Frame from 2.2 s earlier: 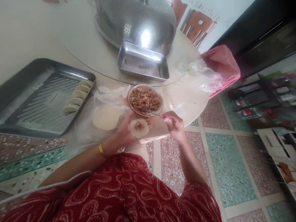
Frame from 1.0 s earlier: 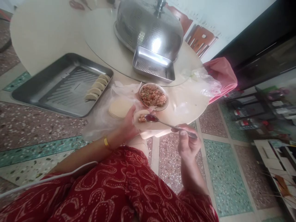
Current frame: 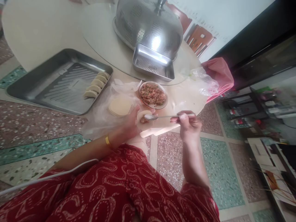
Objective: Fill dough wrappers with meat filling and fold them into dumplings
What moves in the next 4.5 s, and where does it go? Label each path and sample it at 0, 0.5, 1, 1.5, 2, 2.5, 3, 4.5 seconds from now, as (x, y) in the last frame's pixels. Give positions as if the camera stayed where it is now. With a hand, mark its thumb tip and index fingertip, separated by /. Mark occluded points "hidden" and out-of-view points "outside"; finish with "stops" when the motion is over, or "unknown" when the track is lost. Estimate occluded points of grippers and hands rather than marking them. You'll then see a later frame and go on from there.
metal spoon: (166, 117) (171, 118) (174, 124) (169, 123) (166, 128) (167, 127) (166, 121) (166, 105)
round dough wrapper with meat filling: (143, 118) (143, 117) (142, 117) (144, 117) (144, 117) (144, 115) (146, 118) (152, 135)
right hand: (181, 114)/(178, 116) (187, 115)/(183, 119) (181, 127)/(180, 125) (177, 134)/(177, 131) (176, 137)/(174, 133) (172, 133)/(173, 128) (174, 132)/(174, 128) (160, 127)/(158, 130)

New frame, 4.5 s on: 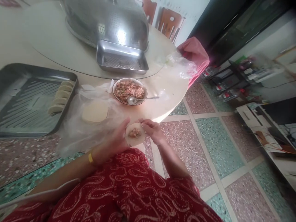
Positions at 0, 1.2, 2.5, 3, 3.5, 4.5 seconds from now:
round dough wrapper with meat filling: (135, 134) (139, 119) (132, 116) (136, 116) (137, 117) (125, 109)
left hand: (132, 119)/(142, 119) (130, 106)/(145, 108) (119, 99)/(143, 101) (122, 102)/(141, 103) (125, 102)/(142, 105) (111, 96)/(132, 95)
right hand: (141, 123)/(141, 127) (178, 102)/(169, 91) (157, 136)/(148, 123) (167, 99)/(162, 94) (169, 100)/(160, 90) (125, 139)/(116, 119)

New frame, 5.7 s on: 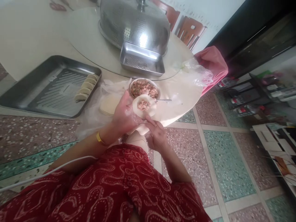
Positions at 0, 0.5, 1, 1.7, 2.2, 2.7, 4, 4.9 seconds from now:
round dough wrapper with meat filling: (144, 106) (144, 108) (144, 106) (151, 114) (153, 117) (150, 123) (146, 121) (139, 119)
left hand: (131, 90)/(153, 93) (131, 92)/(150, 95) (132, 89)/(151, 94) (141, 92)/(162, 104) (146, 95)/(167, 109) (151, 129)/(153, 125) (147, 113)/(151, 104) (137, 118)/(133, 119)
right hand: (145, 135)/(142, 124) (150, 131)/(145, 126) (153, 126)/(150, 118) (157, 122)/(160, 119) (154, 124)/(156, 127) (146, 131)/(147, 133) (149, 120)/(144, 116) (143, 121)/(142, 118)

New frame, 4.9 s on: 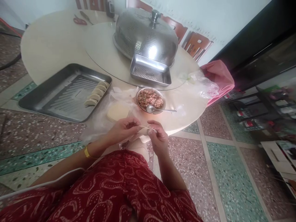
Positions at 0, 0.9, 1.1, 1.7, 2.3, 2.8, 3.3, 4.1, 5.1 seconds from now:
round dough wrapper with meat filling: (145, 129) (143, 129) (144, 130) (144, 128) (144, 129) (144, 130) (144, 130) (144, 131) (139, 133)
left hand: (142, 128)/(139, 129) (139, 128)/(138, 125) (142, 132)/(140, 130) (137, 126)/(139, 122) (141, 127)/(141, 126) (141, 127)/(140, 130) (138, 127)/(137, 129) (141, 131)/(144, 134) (137, 130)/(136, 134)
right hand: (148, 131)/(147, 129) (147, 131)/(147, 130) (148, 131)/(148, 130) (150, 131)/(150, 130) (146, 134)/(145, 131) (146, 134)/(145, 132) (148, 132)/(147, 131) (144, 134)/(141, 127) (140, 137)/(137, 135)

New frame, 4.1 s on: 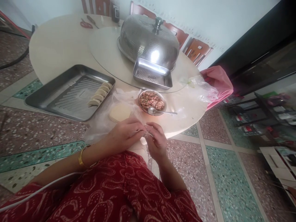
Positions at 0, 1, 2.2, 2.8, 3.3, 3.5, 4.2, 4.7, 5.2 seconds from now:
round dough wrapper with meat filling: (146, 131) (141, 133) (141, 134) (139, 129) (144, 127) (144, 124) (144, 129) (147, 131) (148, 133)
left hand: (143, 131)/(146, 134) (140, 130)/(138, 134) (139, 133)/(134, 138) (141, 132)/(140, 126) (144, 126)/(143, 123) (144, 123)/(142, 121) (147, 127)/(145, 125) (146, 131)/(146, 129) (148, 134)/(147, 133)
right hand: (146, 134)/(144, 127) (142, 137)/(139, 135) (144, 134)/(141, 131) (145, 131)/(141, 127) (155, 134)/(156, 122) (154, 136)/(154, 132) (152, 135)/(148, 134) (157, 134)/(152, 134) (155, 130)/(154, 129)

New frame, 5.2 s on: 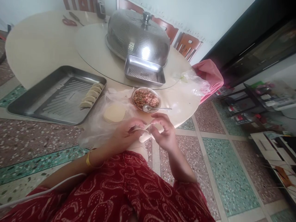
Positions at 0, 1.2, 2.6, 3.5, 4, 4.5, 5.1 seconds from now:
left hand: (143, 131)/(143, 130) (141, 129)/(142, 126) (142, 128)/(143, 126) (148, 132)/(148, 132) (146, 128)/(146, 126) (147, 129)/(147, 128) (149, 134)/(148, 133)
right hand: (150, 126)/(149, 126) (145, 127)/(140, 128) (149, 131)/(147, 128) (152, 129)/(151, 132) (153, 131)/(152, 128) (155, 131)/(152, 133) (154, 131)/(151, 134)

